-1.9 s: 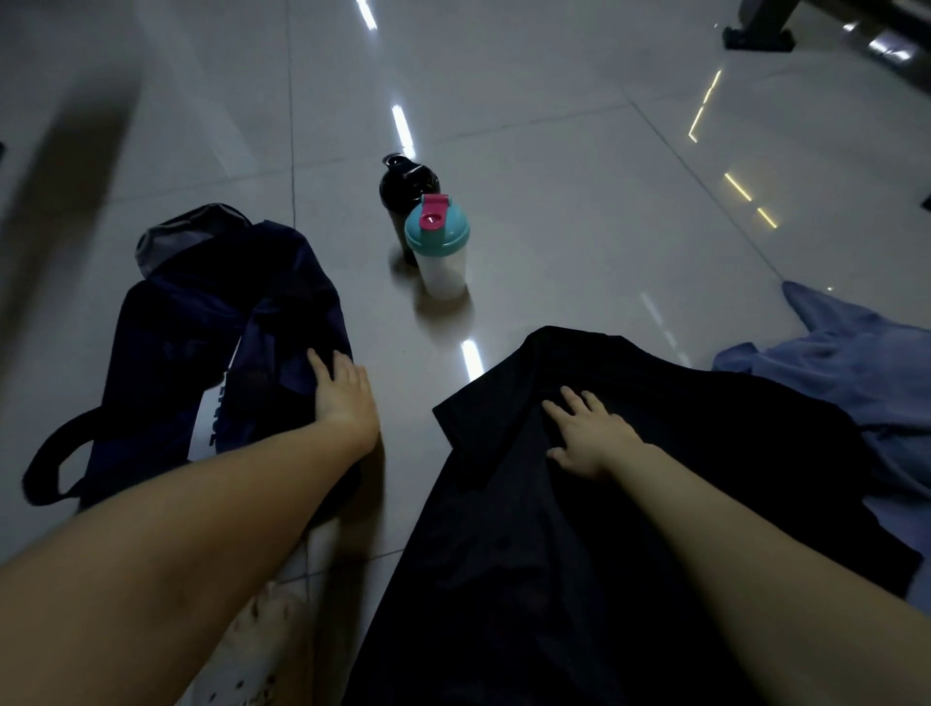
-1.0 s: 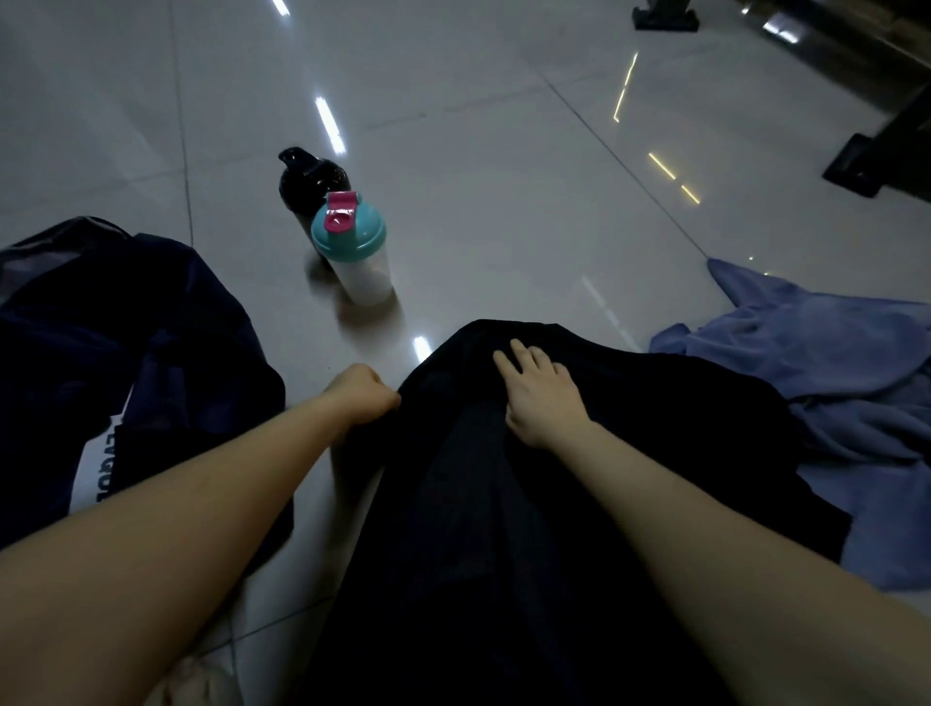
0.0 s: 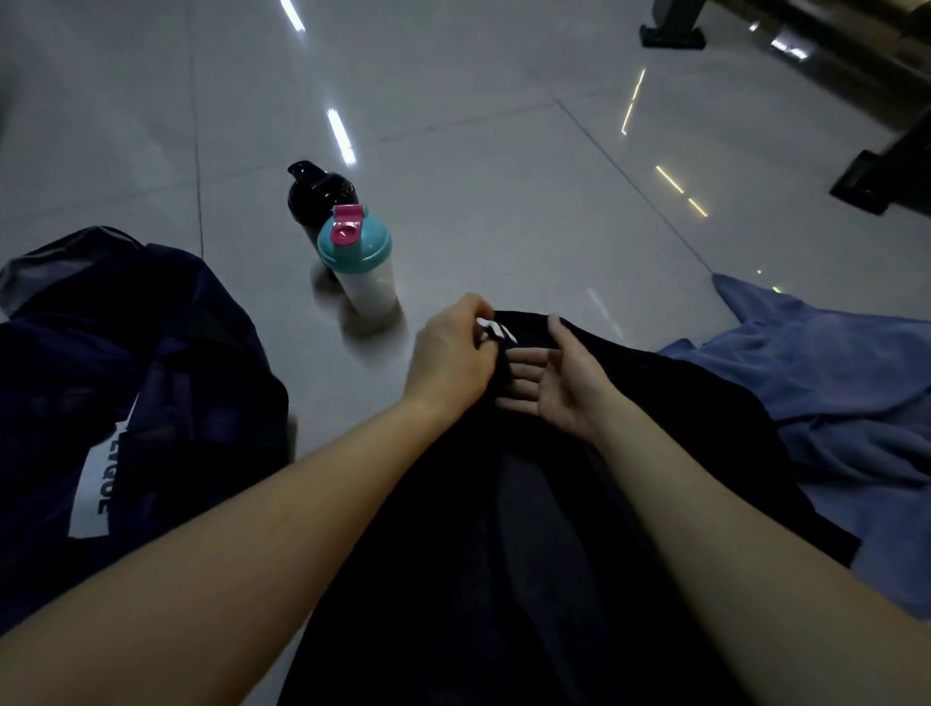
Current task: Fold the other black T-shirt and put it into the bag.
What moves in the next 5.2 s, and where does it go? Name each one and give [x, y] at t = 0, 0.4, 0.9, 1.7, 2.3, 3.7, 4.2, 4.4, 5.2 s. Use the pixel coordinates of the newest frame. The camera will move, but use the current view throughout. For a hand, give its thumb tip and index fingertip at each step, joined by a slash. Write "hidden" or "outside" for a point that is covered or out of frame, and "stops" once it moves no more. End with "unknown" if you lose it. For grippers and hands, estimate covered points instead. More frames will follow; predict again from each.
black T-shirt with white stripes: [531, 531] [529, 577] [547, 607] [544, 637] [552, 622] [543, 608] [562, 542] [562, 529] [525, 503]
left hand: [488, 340]/[494, 323] [423, 523]/[377, 485] [380, 568]/[371, 558] outside outside [402, 582]/[376, 573] [521, 363]/[517, 335] [518, 334]/[505, 303] [452, 303]/[445, 288]
right hand: [542, 322]/[499, 361] [542, 406]/[532, 381] [560, 361]/[556, 330] [596, 361]/[575, 344] [584, 403]/[587, 389] [600, 441]/[609, 432] [619, 445]/[612, 455] [636, 383]/[642, 392] [575, 326]/[573, 309]

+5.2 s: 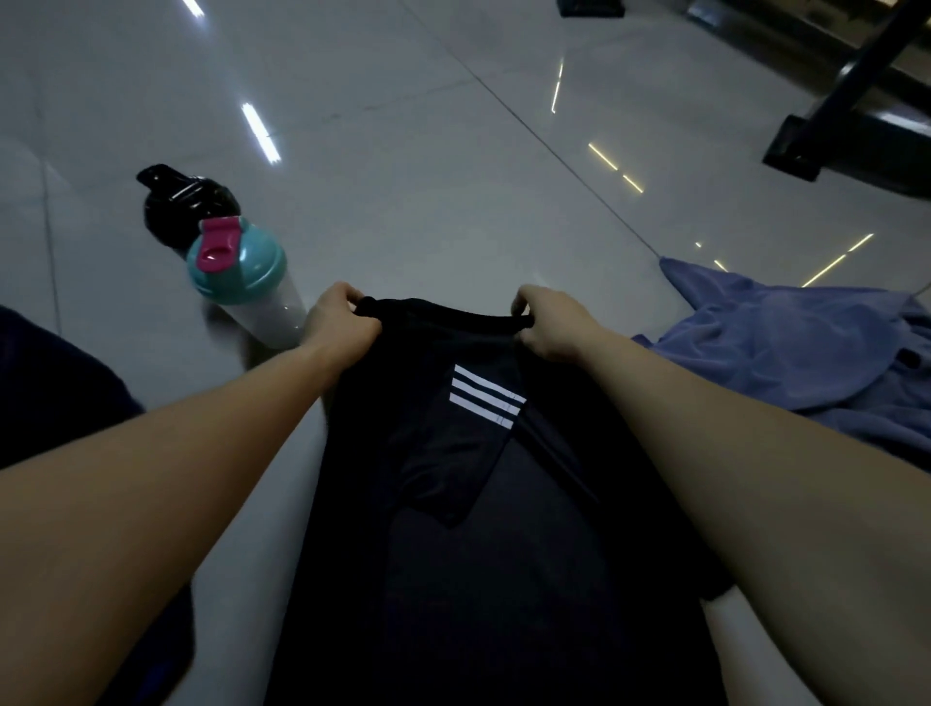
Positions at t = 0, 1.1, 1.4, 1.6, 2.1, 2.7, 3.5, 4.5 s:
black T-shirt with white stripes: [487, 546] [505, 551] [505, 545] [504, 546] [505, 539] [521, 536] [475, 545] [462, 541]
left hand: [377, 324]/[367, 306] [507, 408]/[477, 357] [507, 409]/[475, 357] [507, 409]/[475, 357] [512, 403]/[479, 358] [586, 376]/[560, 324] [576, 357]/[602, 387] [440, 392]/[446, 383]
right hand: [522, 334]/[518, 315] [663, 397]/[695, 399] [684, 354]/[727, 365] [678, 389]/[725, 387] [705, 360]/[745, 367] [710, 405]/[739, 400] [562, 352]/[558, 346] [582, 333]/[585, 333]

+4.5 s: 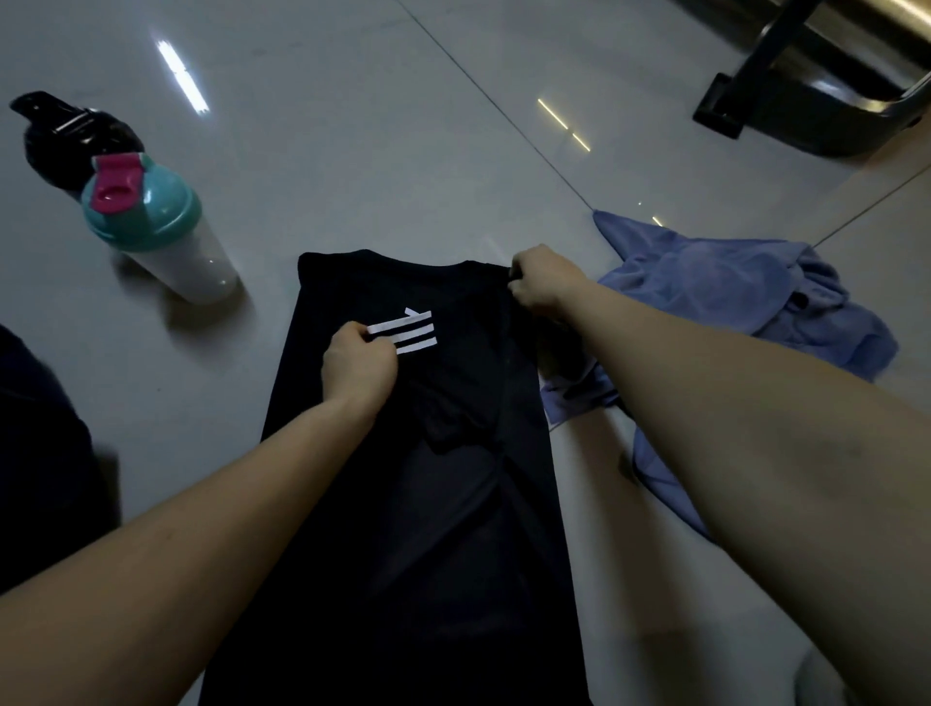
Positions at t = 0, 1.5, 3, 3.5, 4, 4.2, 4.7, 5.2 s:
black T-shirt with white stripes: [407, 488] [407, 481] [396, 586] [392, 585] [402, 595] [399, 556] [407, 607] [407, 569]
left hand: [376, 342]/[382, 334] [393, 391]/[382, 358] outside outside outside outside outside outside
right hand: [516, 283]/[520, 283] [517, 302]/[519, 300] outside outside outside outside outside outside/[522, 685]

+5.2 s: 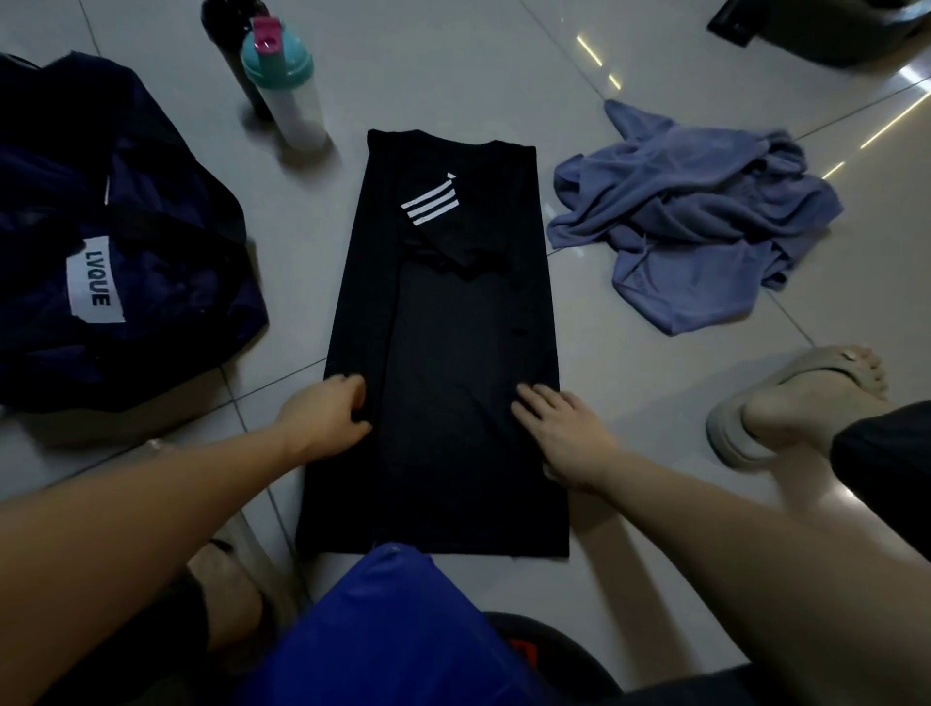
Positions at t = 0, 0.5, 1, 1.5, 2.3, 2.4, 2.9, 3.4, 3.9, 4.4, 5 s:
black T-shirt with white stripes: [444, 328] [445, 334] [447, 326] [458, 294] [459, 286] [460, 285] [455, 283] [457, 283] [456, 290] [455, 294] [457, 286]
left hand: [371, 421]/[353, 407] [385, 304]/[381, 298] [394, 155]/[378, 120] [378, 115]/[378, 106] [420, 210]/[399, 174] [420, 252]/[400, 211] [403, 384]/[400, 337] [367, 476]/[374, 420] [361, 452]/[362, 450] [348, 419]/[346, 428] [355, 328]/[360, 335]
right hand: [542, 452]/[517, 393] [515, 327]/[507, 301] [518, 152]/[526, 124] [540, 126]/[543, 125] [496, 225]/[519, 194] [499, 258]/[524, 229] [493, 357]/[506, 324] [522, 495]/[539, 463] [554, 492]/[552, 479] [570, 443]/[562, 439] [573, 371]/[560, 380]

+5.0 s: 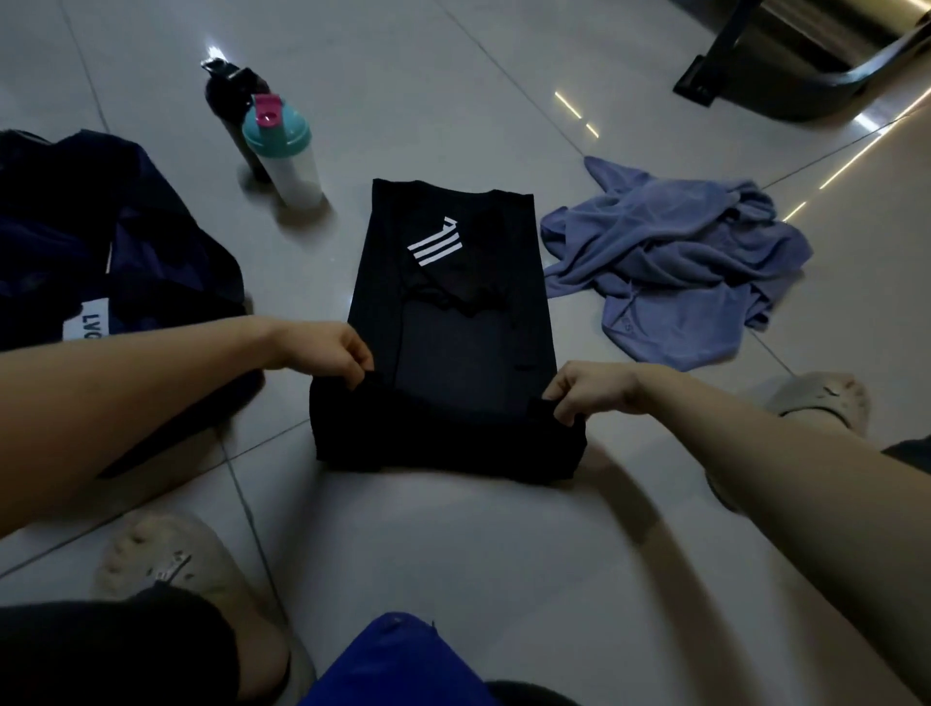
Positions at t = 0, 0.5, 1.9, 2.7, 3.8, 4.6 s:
black T-shirt with white stripes: [451, 338] [450, 305] [449, 303] [451, 308] [458, 381] [461, 411]
left hand: [352, 385]/[357, 392] [361, 309]/[378, 313] [406, 348]/[387, 303] [389, 431]/[381, 370] [322, 463]/[345, 466] [338, 351]/[347, 359]
right hand: [569, 421]/[557, 430] [542, 314]/[533, 325] [470, 324]/[477, 327] [503, 437]/[511, 381] [588, 472]/[573, 472] [600, 365]/[582, 368]

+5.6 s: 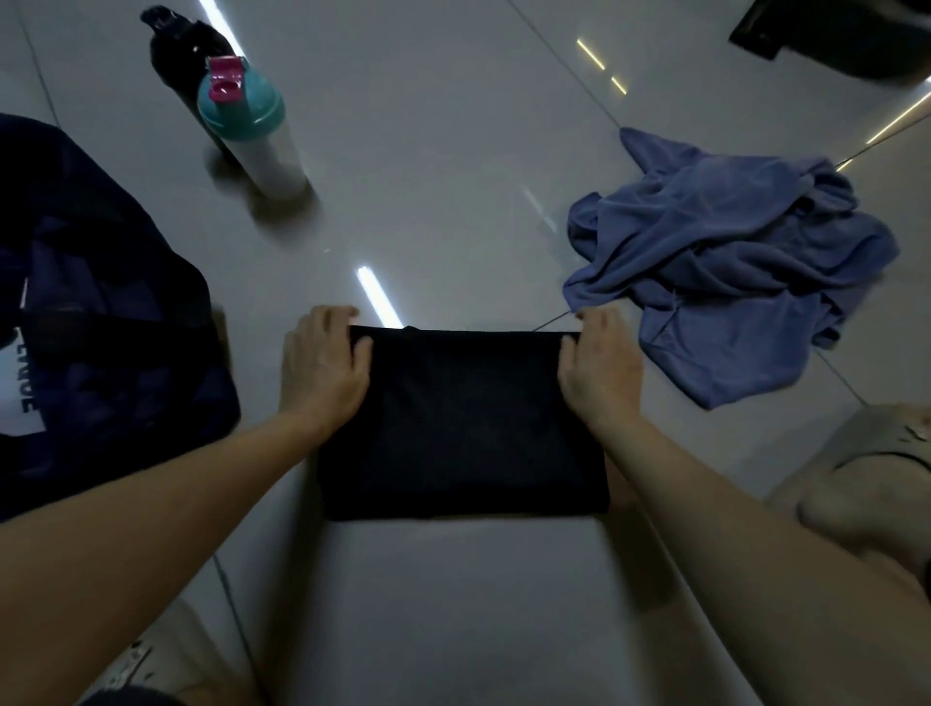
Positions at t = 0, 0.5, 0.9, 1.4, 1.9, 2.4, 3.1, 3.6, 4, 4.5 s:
black T-shirt with white stripes: [463, 422] [462, 420] [462, 420] [463, 424] [464, 429] [453, 435] [470, 435] [519, 444] [538, 428] [535, 425]
left hand: [363, 339]/[350, 317] [429, 399]/[404, 343] [423, 416]/[396, 357] [389, 410]/[371, 367] [371, 428]/[340, 424] [346, 426]/[348, 432] [366, 391]/[353, 388] [508, 347]/[497, 349] [562, 345]/[551, 347] [546, 384]/[549, 364]
right hand: [569, 339]/[583, 322] [526, 404]/[537, 357] [509, 417]/[530, 362] [502, 450]/[513, 397] [415, 517]/[417, 464] [291, 539]/[367, 484] [422, 500]/[422, 489] [524, 501]/[540, 510] [583, 465]/[591, 473] [590, 456]/[612, 481]

